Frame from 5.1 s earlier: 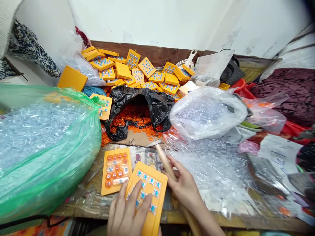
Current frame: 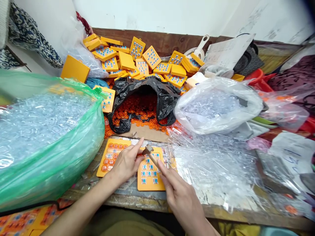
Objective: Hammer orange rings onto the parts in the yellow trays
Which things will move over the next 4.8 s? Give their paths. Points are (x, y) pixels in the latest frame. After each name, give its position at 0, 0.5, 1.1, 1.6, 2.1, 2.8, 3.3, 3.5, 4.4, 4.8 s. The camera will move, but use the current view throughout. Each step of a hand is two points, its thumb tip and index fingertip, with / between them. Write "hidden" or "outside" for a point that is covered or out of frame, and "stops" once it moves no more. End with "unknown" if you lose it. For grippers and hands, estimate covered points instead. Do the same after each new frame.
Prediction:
hammer with wooden handle: (158, 167) (178, 171) (174, 168) (179, 170) (179, 172) (179, 173) (174, 171) (181, 172) (185, 176) (185, 174)
left hand: (141, 156)/(144, 139) (141, 128)/(144, 130) (148, 156)/(151, 145) (144, 132)/(146, 130) (144, 132)/(148, 134) (143, 131)/(145, 133) (154, 156)/(156, 158) (153, 156)/(155, 160) (152, 129)/(155, 130) (157, 135)/(157, 132)
right hand: (165, 177)/(156, 160) (175, 172)/(179, 160) (174, 177)/(172, 159) (176, 175)/(178, 161) unknown

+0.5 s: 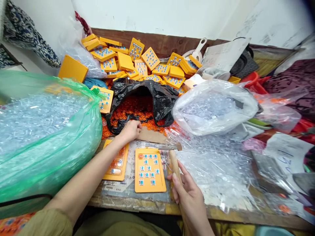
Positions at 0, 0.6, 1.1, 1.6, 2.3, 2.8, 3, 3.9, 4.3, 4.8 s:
hammer with wooden handle: (176, 172) (172, 169) (177, 171) (177, 172) (177, 174) (173, 172) (180, 173) (183, 177) stops
left hand: (140, 129)/(143, 130) (146, 157)/(150, 146) (142, 133)/(144, 131) (143, 133)/(147, 135) (141, 131)/(143, 134) (153, 157)/(154, 159) (152, 157)/(154, 161) (151, 129)/(154, 130) (156, 135)/(156, 133) (155, 134)/(155, 135)
right hand: (174, 173)/(178, 161) (172, 178)/(170, 160) (175, 176)/(177, 162) unknown

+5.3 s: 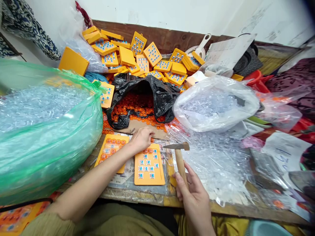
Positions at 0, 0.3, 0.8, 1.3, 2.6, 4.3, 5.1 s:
hammer with wooden handle: (181, 169) (186, 170) (185, 170) (180, 164) (183, 173) (183, 177) (178, 179)
left hand: (151, 136)/(155, 137) (151, 142)/(155, 144) (145, 130)/(149, 134) (154, 153)/(160, 138) (154, 142)/(158, 136) (149, 147)/(155, 139) (146, 163)/(153, 146)
right hand: (177, 173)/(183, 161) (181, 172)/(186, 162) (180, 173)/(186, 162) (179, 174)/(179, 157) (179, 182)/(182, 168) (177, 185)/(182, 170) (174, 191)/(172, 172)

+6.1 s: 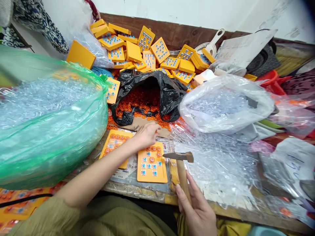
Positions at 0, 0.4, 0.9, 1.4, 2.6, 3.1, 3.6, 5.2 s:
hammer with wooden handle: (184, 180) (174, 184) (179, 179) (184, 175) (172, 186) (187, 180) stops
left hand: (155, 136)/(159, 133) (143, 167)/(148, 154) (143, 124)/(145, 121) (151, 125)/(152, 123) (148, 168)/(154, 151) (144, 118)/(142, 115) (151, 148)/(157, 139) (153, 129)/(157, 125)
right hand: (178, 190)/(184, 174) (174, 197)/(172, 177) unknown

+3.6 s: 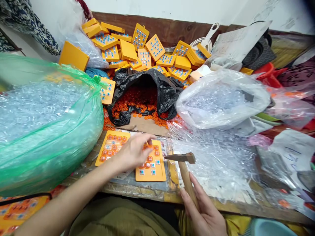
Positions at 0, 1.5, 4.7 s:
hammer with wooden handle: (187, 180) (187, 179) (188, 163)
left hand: (149, 147)/(154, 138) (150, 127)/(154, 124) (141, 154)/(143, 151)
right hand: (181, 191)/(185, 174) (183, 187)/(189, 171) (179, 172)/(184, 139)

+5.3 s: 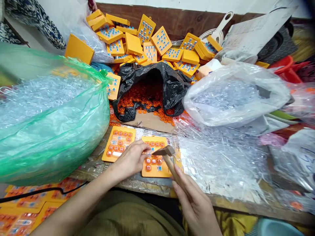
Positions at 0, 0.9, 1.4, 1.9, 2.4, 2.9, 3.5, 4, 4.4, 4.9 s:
yellow tray with blue parts: (156, 157) (156, 157) (156, 157) (156, 158) (146, 169) (127, 164) (143, 158) (145, 156) (147, 154) (149, 149)
hammer with wooden handle: (174, 172) (171, 173) (167, 170) (176, 161) (178, 160) (142, 123) stops
left hand: (146, 154)/(150, 153) (148, 155)/(152, 155) (145, 154)/(150, 158) (146, 161)/(140, 144) (145, 163)/(140, 149) (119, 161)/(119, 148) (132, 143)/(133, 139) (140, 148)/(136, 138) (140, 140)/(139, 135) (150, 151)/(140, 136)
right hand: (176, 184)/(173, 164) (175, 187)/(169, 167) (180, 188)/(168, 166) (174, 164)/(175, 151) (171, 152)/(173, 142) (153, 135)/(145, 133) (145, 150)/(141, 150) (148, 147)/(162, 132) (196, 103)/(196, 97) (220, 101)/(220, 96)

